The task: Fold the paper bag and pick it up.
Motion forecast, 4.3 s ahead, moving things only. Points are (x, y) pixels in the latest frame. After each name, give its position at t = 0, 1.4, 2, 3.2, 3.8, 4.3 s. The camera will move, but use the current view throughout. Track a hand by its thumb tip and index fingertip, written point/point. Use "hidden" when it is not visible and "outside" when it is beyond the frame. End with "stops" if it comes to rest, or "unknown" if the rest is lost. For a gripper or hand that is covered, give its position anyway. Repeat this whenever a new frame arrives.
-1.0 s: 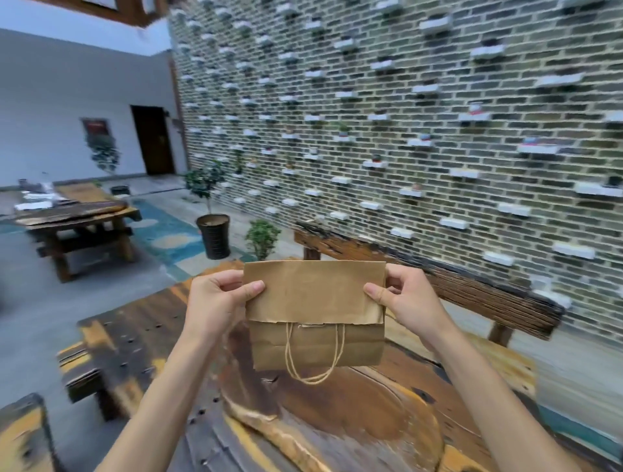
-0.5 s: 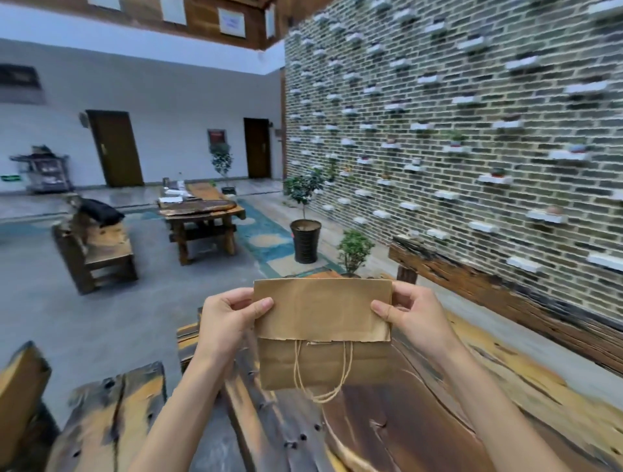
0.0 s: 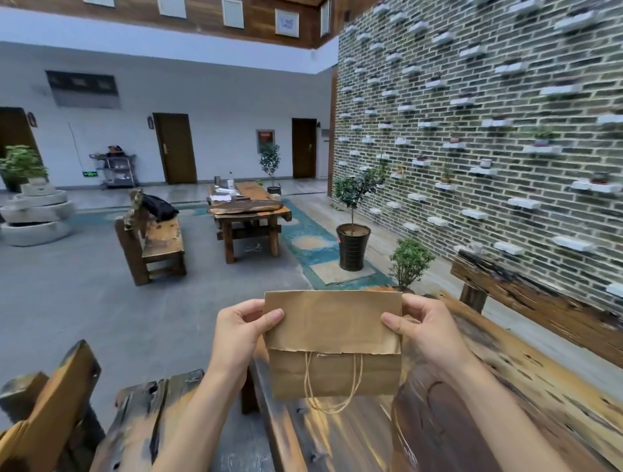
brown paper bag: (334, 344) (318, 280) (333, 314) (339, 336) (337, 338) (335, 338)
left hand: (281, 314)/(282, 305) (311, 269)/(305, 265) (328, 301)/(324, 301) (339, 330)/(341, 328) (335, 329)/(337, 327) (332, 328)/(333, 327)
right hand: (385, 320)/(379, 307) (337, 285)/(341, 288) (348, 324)/(350, 324) (347, 340)/(348, 342) (347, 348)/(346, 347) (347, 347)/(348, 349)

